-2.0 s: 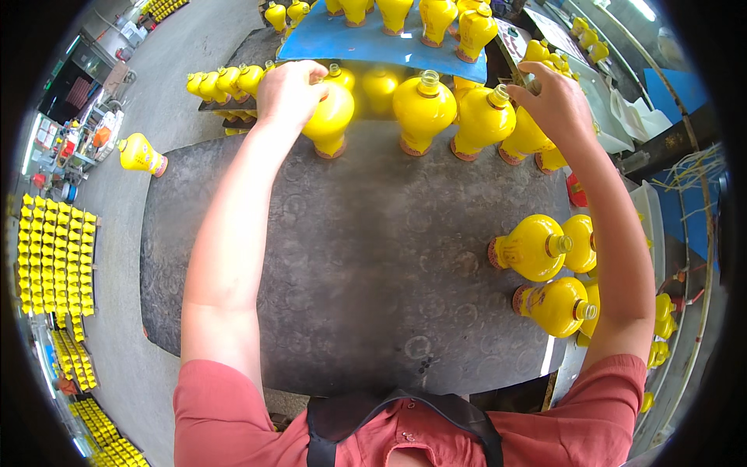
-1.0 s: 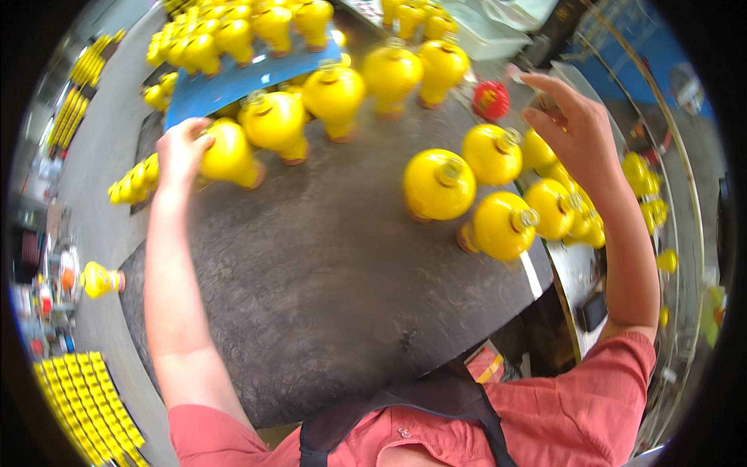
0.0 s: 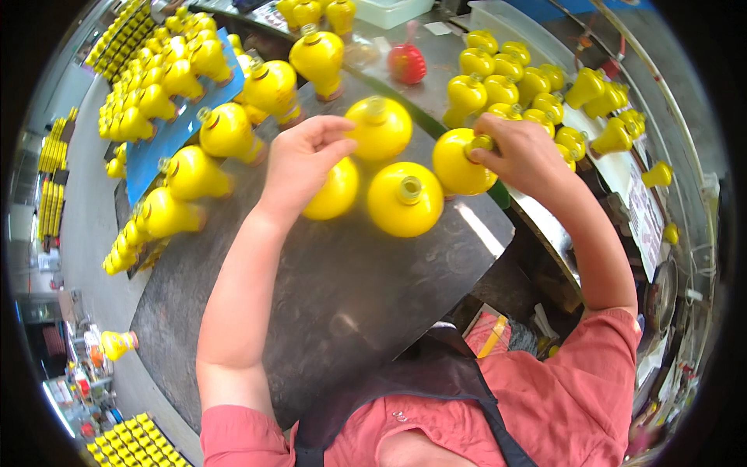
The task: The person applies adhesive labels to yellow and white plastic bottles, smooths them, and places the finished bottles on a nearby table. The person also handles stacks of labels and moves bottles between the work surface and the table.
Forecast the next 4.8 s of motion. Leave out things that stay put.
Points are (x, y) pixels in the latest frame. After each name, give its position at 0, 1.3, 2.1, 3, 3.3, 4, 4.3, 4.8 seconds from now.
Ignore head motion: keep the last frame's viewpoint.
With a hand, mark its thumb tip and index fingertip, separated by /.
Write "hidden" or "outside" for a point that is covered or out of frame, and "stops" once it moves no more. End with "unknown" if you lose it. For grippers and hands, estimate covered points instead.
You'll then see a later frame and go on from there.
yellow vase-shaped bottle: (330, 188) (216, 332) (149, 313) (135, 301) (130, 297) stops
yellow vase-shaped bottle: (405, 198) (228, 288) (140, 278) stops
yellow vase-shaped bottle: (463, 161) (323, 256) (151, 247) stops
yellow vase-shaped bottle: (377, 128) (377, 128) (377, 128) (377, 128) (377, 128) (377, 128) (377, 128) (398, 125)
left hand: (350, 141)/(351, 131) (207, 295)/(202, 278) (125, 277)/(119, 269) (98, 266)/(99, 264) (96, 272)/(98, 266) (117, 290)/(110, 281) (115, 290)/(107, 285) (174, 287)/(172, 281)
right hand: (477, 154)/(482, 134) (337, 234)/(335, 207) (137, 236)/(137, 220) (132, 229)/(143, 222) (129, 244)/(128, 215) (204, 294)/(184, 278) (282, 241)/(265, 222) (403, 99)/(416, 85)

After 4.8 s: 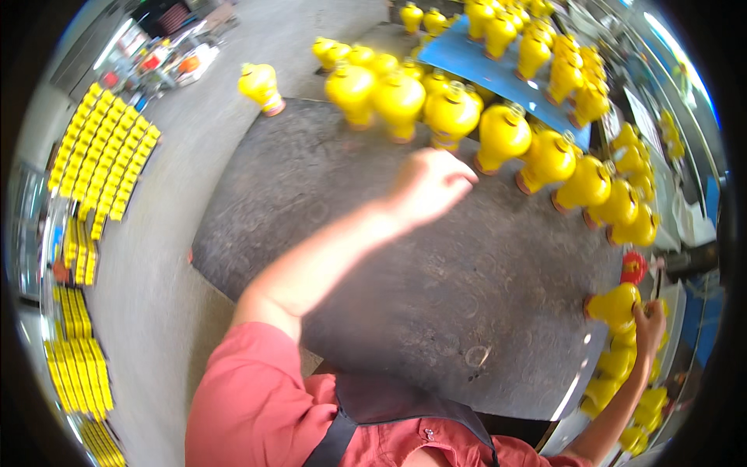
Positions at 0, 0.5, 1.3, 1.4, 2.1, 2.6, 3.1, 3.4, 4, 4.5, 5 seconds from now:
yellow vase-shaped bottle: (616, 306) (509, 290) (357, 181) (329, 143) (299, 87) (291, 85) stops
left hand: (467, 183)/(470, 177) (511, 283)/(527, 262) (345, 156)/(337, 145) (318, 122)/(310, 113) (295, 66)/(286, 63) (338, 60)/(331, 45) (334, 67)/(336, 55) (329, 67)/(331, 56) (330, 67)/(331, 54) (330, 71)/(336, 55) (338, 68)/(344, 57)
right hand: (638, 306)/(646, 308) (521, 274)/(539, 268) (448, 247)/(449, 234) (466, 270)/(468, 258) (475, 335)/(477, 325) (464, 325)/(466, 314) (460, 331)/(463, 322) (526, 301)/(532, 287) (626, 206)/(638, 185) (509, 117)/(510, 84) (431, 94)/(433, 74)

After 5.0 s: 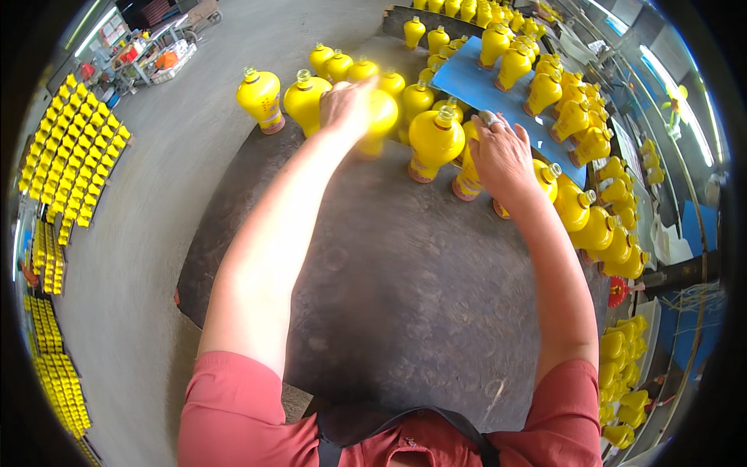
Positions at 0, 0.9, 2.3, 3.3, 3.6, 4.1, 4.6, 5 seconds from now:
yellow vase-shaped bottle: (537, 184) (537, 184) (529, 184) (522, 182) stops
yellow vase-shaped bottle: (435, 140) (430, 138) (419, 131) stops
yellow vase-shaped bottle: (473, 166) (473, 166) (487, 160) (475, 155) stops
left hand: (368, 92)/(374, 79) (374, 91)/(371, 76) (498, 138)/(495, 123) (510, 225)/(521, 206) (474, 336)/(489, 309) (450, 330)/(470, 298) (451, 322)/(469, 291) (464, 337)/(476, 300)
right hand: (476, 142)/(478, 118) (434, 116)/(444, 108) (541, 160)/(550, 166) (529, 324)/(551, 300) (534, 405)/(551, 389) (538, 440)/(554, 429) (503, 465)/(509, 458) (606, 449)/(609, 450)

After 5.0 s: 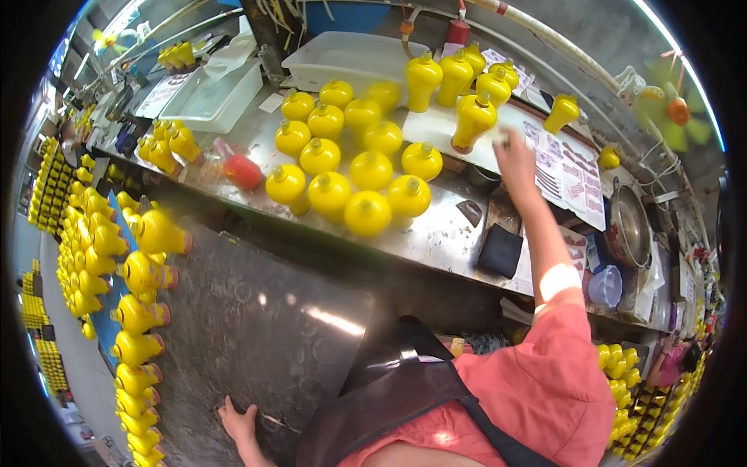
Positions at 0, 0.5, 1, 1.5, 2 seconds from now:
yellow vase-shaped bottle: (474, 119) (475, 124) (228, 180) (181, 258) (174, 262)
left hand: (253, 409)/(224, 396) (264, 409)/(234, 399) (267, 405)/(239, 398) (268, 405)/(240, 399) (259, 405)/(237, 402)
right hand: (494, 145)/(501, 133) (485, 95)/(488, 91) (239, 121)/(250, 109) (171, 239)/(175, 222) (193, 234)/(190, 201)

